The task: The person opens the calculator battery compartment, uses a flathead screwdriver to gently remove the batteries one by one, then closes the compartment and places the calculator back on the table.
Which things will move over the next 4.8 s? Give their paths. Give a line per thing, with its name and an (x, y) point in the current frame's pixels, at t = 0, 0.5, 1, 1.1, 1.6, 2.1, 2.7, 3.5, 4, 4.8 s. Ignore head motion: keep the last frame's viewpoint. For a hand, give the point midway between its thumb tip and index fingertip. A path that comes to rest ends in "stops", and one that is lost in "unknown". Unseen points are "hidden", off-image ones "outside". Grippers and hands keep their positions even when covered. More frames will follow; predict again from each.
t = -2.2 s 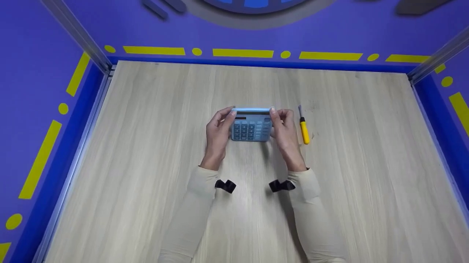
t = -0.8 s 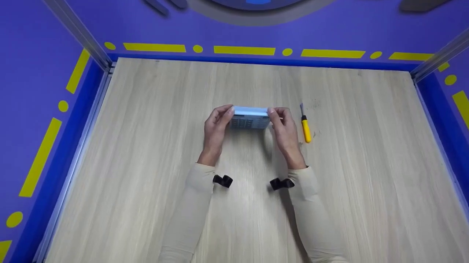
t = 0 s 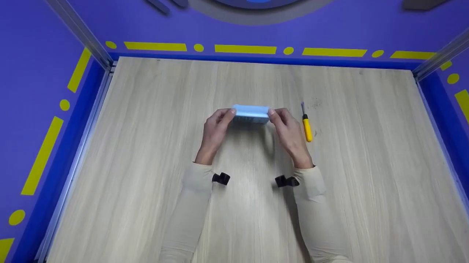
light blue calculator: (251, 114) (255, 122) (257, 124) stops
left hand: (237, 115) (249, 123) (248, 123) (246, 122) (240, 115) (240, 115) (247, 124) (252, 130) (252, 131) unknown
right hand: (273, 116) (271, 120) (271, 122) (272, 122) (274, 122) (275, 123) (275, 122) (262, 131) stops

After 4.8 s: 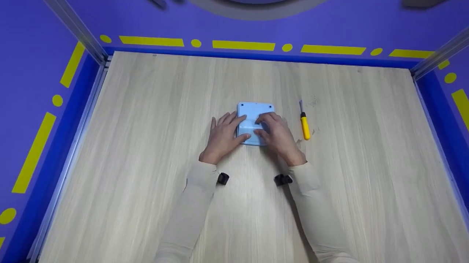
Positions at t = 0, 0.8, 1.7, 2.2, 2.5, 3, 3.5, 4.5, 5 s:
light blue battery cover: (254, 127) (255, 127) (254, 127) (260, 122) (270, 120) (281, 120) (283, 127) stops
right hand: (258, 130) (260, 129) (260, 127) (266, 123) (275, 120) (287, 119) (289, 124) stops

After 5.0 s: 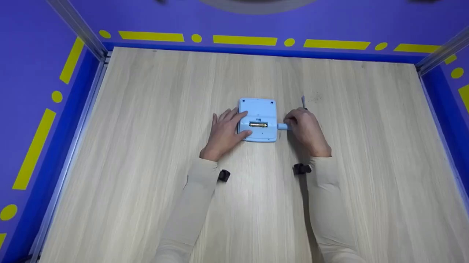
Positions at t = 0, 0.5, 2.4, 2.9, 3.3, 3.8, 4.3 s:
yellow-handled screwdriver: (303, 103) (303, 103) (307, 117) (316, 107) (317, 103) (315, 102) (303, 102)
right hand: (289, 124) (289, 123) (312, 131) (322, 112) (323, 102) (319, 99) (307, 99)

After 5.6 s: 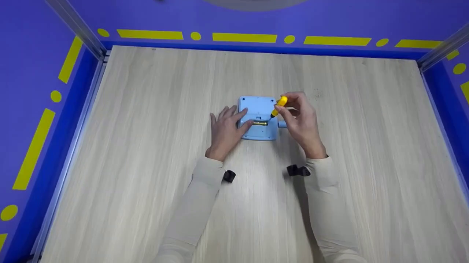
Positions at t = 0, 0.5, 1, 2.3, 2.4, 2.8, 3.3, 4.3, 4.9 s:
yellow-handled screwdriver: (277, 110) (284, 114) (290, 111) (294, 109) (292, 110) (283, 112) (276, 113) (288, 109) (289, 109)
right hand: (282, 105) (293, 112) (304, 107) (308, 104) (305, 104) (290, 108) (278, 112) (298, 104) (301, 103)

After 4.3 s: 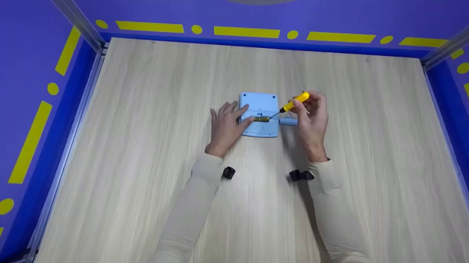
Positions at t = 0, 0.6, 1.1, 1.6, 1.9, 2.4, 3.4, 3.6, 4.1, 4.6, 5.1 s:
yellow-handled screwdriver: (289, 106) (291, 106) (307, 100) (323, 99) (323, 99) (325, 100) (317, 108) stops
right hand: (301, 101) (304, 100) (320, 96) (334, 98) (334, 99) (334, 102) (325, 116) (325, 118) (322, 120) (323, 120) (324, 111)

